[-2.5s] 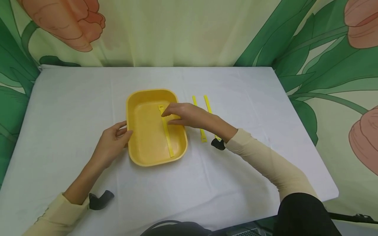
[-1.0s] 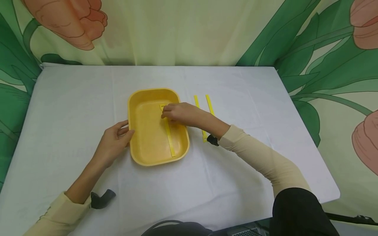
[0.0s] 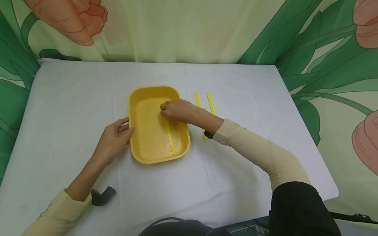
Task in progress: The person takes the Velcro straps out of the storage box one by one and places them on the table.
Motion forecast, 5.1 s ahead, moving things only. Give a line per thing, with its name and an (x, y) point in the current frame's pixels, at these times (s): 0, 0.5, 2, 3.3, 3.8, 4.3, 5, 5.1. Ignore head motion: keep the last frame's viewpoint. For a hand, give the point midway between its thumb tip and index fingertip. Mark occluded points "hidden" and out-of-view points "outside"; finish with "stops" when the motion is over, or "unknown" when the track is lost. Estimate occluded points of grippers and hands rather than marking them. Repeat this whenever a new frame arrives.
yellow Velcro strap: (168, 128) (168, 128) (164, 130) (162, 126) (168, 122) (175, 120) (182, 117) (183, 117)
right hand: (170, 114) (167, 115) (166, 119) (168, 114) (173, 112) (180, 109) (187, 108) (188, 108)

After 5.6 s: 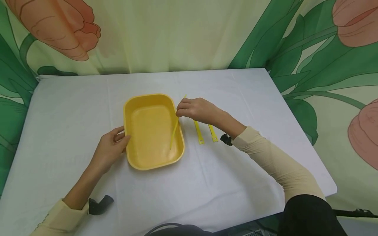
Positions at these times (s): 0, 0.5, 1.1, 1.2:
yellow Velcro strap: (177, 121) (183, 119) (193, 117) (195, 116)
right hand: (182, 114) (188, 111) (199, 111) (201, 111)

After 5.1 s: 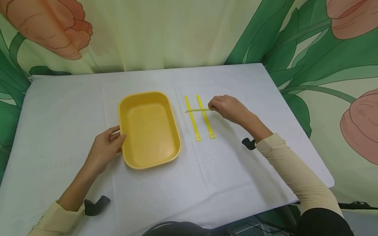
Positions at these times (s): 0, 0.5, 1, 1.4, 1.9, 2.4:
yellow Velcro strap: (209, 109) (210, 110) (210, 109) (212, 110) (215, 108) (218, 107)
right hand: (213, 109) (214, 111) (214, 112) (217, 111) (219, 110) (221, 109)

